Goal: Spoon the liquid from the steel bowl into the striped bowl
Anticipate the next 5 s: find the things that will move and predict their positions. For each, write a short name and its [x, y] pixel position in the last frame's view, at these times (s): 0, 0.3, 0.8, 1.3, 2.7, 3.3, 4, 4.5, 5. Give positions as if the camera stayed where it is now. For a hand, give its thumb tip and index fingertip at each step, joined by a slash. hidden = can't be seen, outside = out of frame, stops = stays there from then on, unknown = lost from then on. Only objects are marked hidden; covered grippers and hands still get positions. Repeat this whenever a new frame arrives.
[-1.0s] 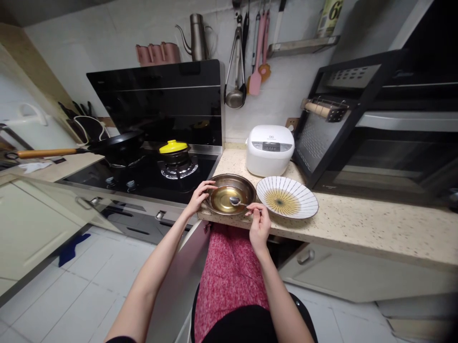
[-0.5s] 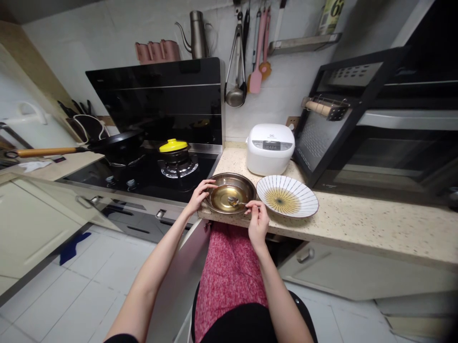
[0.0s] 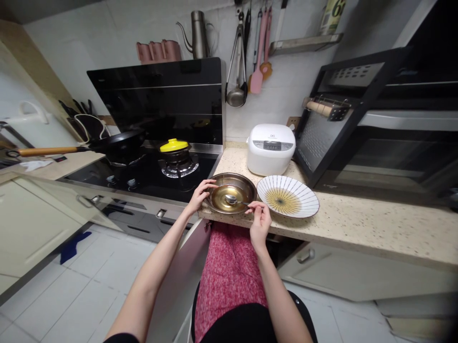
metal spoon: [240, 202] [242, 201] [246, 201] [248, 201] [280, 199] [255, 201] [242, 205] [243, 204] [249, 203]
right hand: [259, 205]/[251, 207] [262, 205]/[255, 208] [267, 207]/[260, 208] [271, 207]/[264, 209] [290, 213]/[280, 210] [275, 211]/[266, 212] [253, 206]/[247, 209] [255, 208]/[247, 210] [264, 208]/[256, 210]

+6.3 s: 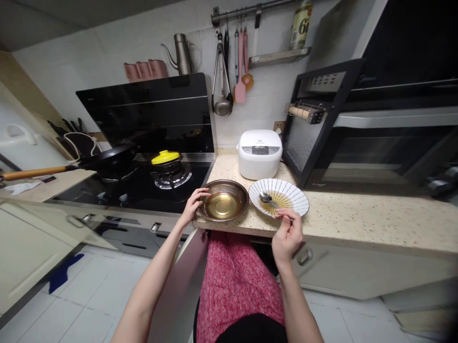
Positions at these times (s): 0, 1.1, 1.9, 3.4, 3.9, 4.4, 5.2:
metal spoon: [274, 205] [270, 205] [237, 210] [236, 209] [243, 206] [265, 204] [270, 203]
right hand: [288, 216]/[279, 216] [282, 219]/[273, 218] [251, 215]/[244, 217] [251, 215]/[244, 218] [261, 214]/[253, 216] [285, 215]/[276, 217] [276, 217]/[267, 215]

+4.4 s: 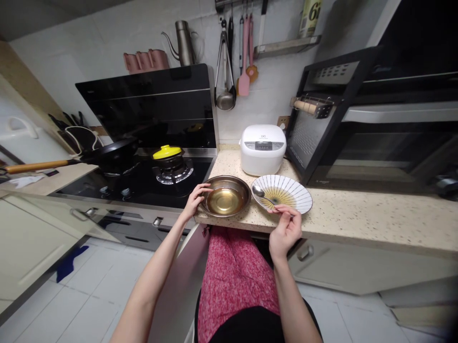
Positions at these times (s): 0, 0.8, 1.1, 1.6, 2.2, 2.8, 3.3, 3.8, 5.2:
metal spoon: [268, 200] [273, 199] [258, 201] [238, 206] [237, 205] [237, 204] [238, 204] [247, 202] [274, 198]
right hand: [288, 211]/[279, 213] [279, 214]/[270, 211] [281, 212]/[271, 212] [251, 210]/[244, 212] [247, 209]/[241, 213] [247, 210]/[240, 213] [250, 211]/[243, 214] [261, 212]/[253, 214] [275, 214]/[269, 210]

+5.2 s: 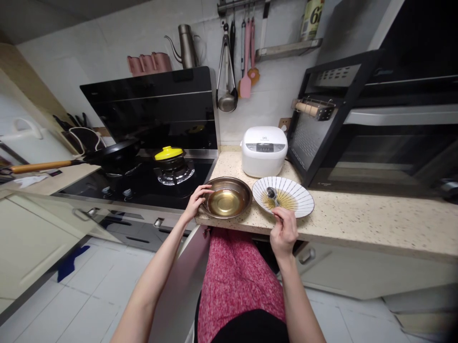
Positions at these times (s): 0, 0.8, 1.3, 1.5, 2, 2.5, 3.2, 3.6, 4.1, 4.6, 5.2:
metal spoon: [276, 200] [239, 208] [238, 210] [237, 209] [237, 208] [240, 208] [258, 203] [270, 202] [271, 203] [246, 207] [236, 209]
right hand: [277, 216]/[270, 212] [250, 213]/[243, 216] [247, 211]/[241, 214] [247, 211]/[241, 214] [248, 212]/[242, 213] [253, 214]/[246, 216] [275, 214]/[267, 216] [283, 214]/[275, 215] [276, 215]/[267, 213] [261, 216]/[253, 218] [248, 211]/[242, 214]

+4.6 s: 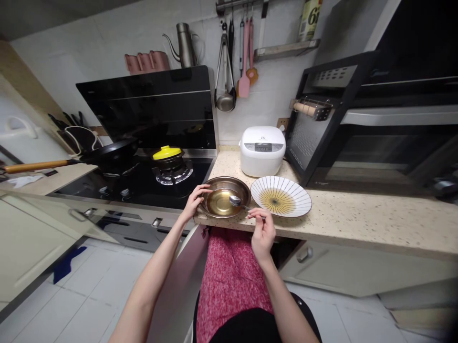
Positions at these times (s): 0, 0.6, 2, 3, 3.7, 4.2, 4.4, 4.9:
metal spoon: [244, 207] [235, 208] [237, 207] [271, 202] [272, 201] [253, 207] [244, 206] [240, 205]
right hand: [259, 215]/[252, 217] [246, 211]/[240, 213] [252, 213]/[245, 216] [288, 213]/[280, 213] [275, 217]/[265, 213] [271, 218]/[264, 220] [258, 214]/[251, 216] [251, 207]/[245, 210]

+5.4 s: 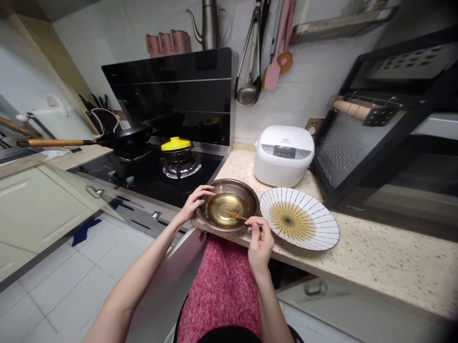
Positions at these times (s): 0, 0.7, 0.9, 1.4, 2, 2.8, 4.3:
metal spoon: [242, 218] [245, 218] [248, 219] [275, 222] [291, 224] [257, 223] [237, 220]
right hand: [256, 223]/[248, 226] [263, 229]/[254, 231] [268, 232]/[259, 232] [303, 242]/[293, 240] [304, 246]/[294, 240] [277, 239]/[268, 239] [252, 228]/[244, 231]

